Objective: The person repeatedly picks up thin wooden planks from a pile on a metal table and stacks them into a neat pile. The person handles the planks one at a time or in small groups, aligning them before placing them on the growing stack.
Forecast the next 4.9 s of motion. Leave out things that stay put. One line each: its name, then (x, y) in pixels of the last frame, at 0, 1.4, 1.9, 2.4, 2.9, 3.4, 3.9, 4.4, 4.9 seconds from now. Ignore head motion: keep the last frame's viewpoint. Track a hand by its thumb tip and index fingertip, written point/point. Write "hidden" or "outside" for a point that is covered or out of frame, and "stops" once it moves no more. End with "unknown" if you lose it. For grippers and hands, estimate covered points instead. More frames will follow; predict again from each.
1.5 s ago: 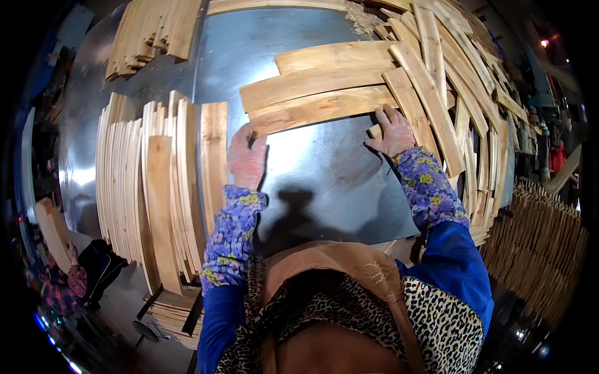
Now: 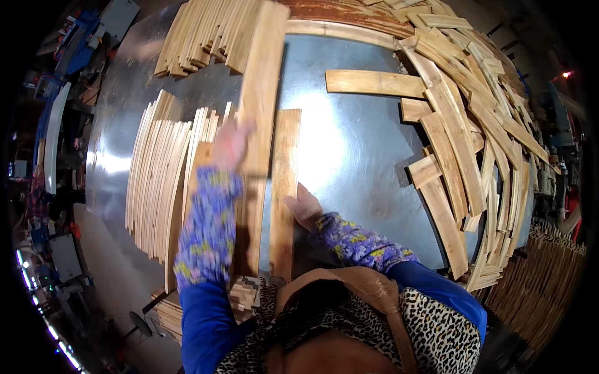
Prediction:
wide wooden plank: (285, 187) (263, 160) (263, 160) (263, 160) (267, 164) (249, 164) hidden hidden hidden
long pale wooden plank: (342, 32) (355, 33) (339, 35) (340, 124) (323, 154) hidden hidden hidden hidden
small bunch of knotty planks: hidden (362, 56) (429, 152) (383, 150) (337, 163) (266, 168) (271, 181) stops
thin wooden plank: hidden hidden hidden (439, 168) (439, 168) (439, 168) (435, 140) (365, 108) (340, 112)
long wooden plank: hidden hidden hidden hidden hidden (483, 114) (483, 114) (483, 114) (392, 53)
left hand: (252, 125)/(240, 126) (286, 36)/(293, 21) (267, 50)/(275, 35) (328, 172)/(329, 169) (271, 218)/(252, 198) (257, 221)/(244, 197) (381, 198)/(369, 181) (376, 139)/(366, 132) (335, 131)/(341, 131)
right hand: (286, 197)/(287, 182) (386, 119)/(404, 93) (449, 213)/(462, 184) (386, 184)/(377, 177) (320, 196)/(315, 187) (270, 252)/(272, 229) (442, 173)/(445, 163) (478, 119)/(473, 94) (413, 85)/(399, 60)

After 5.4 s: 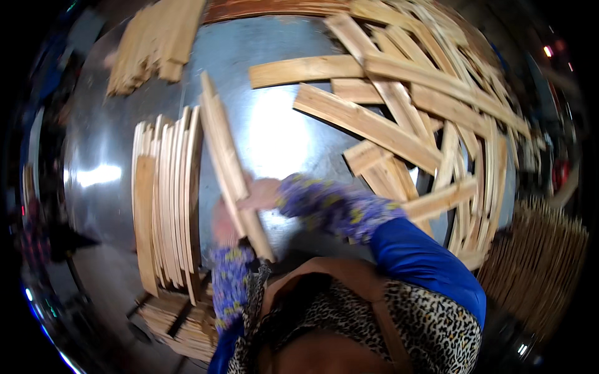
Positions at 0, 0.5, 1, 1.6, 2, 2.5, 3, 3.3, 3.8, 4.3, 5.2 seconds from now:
thin wooden plank: (222, 164) (188, 181) hidden hidden hidden hidden hidden hidden hidden hidden hidden
long wooden plank: (234, 164) (203, 166) hidden hidden hidden hidden hidden hidden hidden hidden hidden
wide honey-colored plank: (307, 69) (307, 69) (323, 78) (262, 51) (231, 97) (245, 83) (206, 116) (207, 56) (212, 37) stops
long pale wooden plank: (421, 78) (421, 78) (342, 57) (254, 46) (244, 123) (228, 174) (228, 174) (228, 174) (228, 174) hidden hidden
small bunch of pale planks: hidden (451, 111) (405, 73) (355, 56) (349, 116) (328, 160) (328, 140) (307, 138) (273, 136) (215, 188) hidden
knotty wooden plank: hidden hidden hidden hidden hidden (352, 110) (352, 110) (352, 110) (352, 110) (352, 110) (294, 113)
broad pale wooden plank: hidden hidden hidden hidden hidden hidden (402, 66) (402, 66) (402, 66) (402, 66) (355, 52)
left hand: (233, 194)/(236, 196) (253, 180)/(240, 163) (282, 90)/(285, 50) (200, 67)/(219, 27) (248, 153)/(250, 150) (214, 127)/(197, 101) (165, 161)/(195, 167) (174, 82)/(207, 86) (238, 207)/(231, 197) (228, 225)/(211, 222) (288, 63)/(297, 43)
right hand: (237, 208)/(247, 197) (356, 145)/(352, 123) (446, 106)/(447, 75) (388, 115)/(393, 78) (351, 166)/(368, 140) (324, 181)/(330, 173) (324, 154)/(329, 149) (316, 166)/(319, 156) (293, 170)/(296, 162) (228, 230)/(229, 214) (314, 167)/(322, 143)

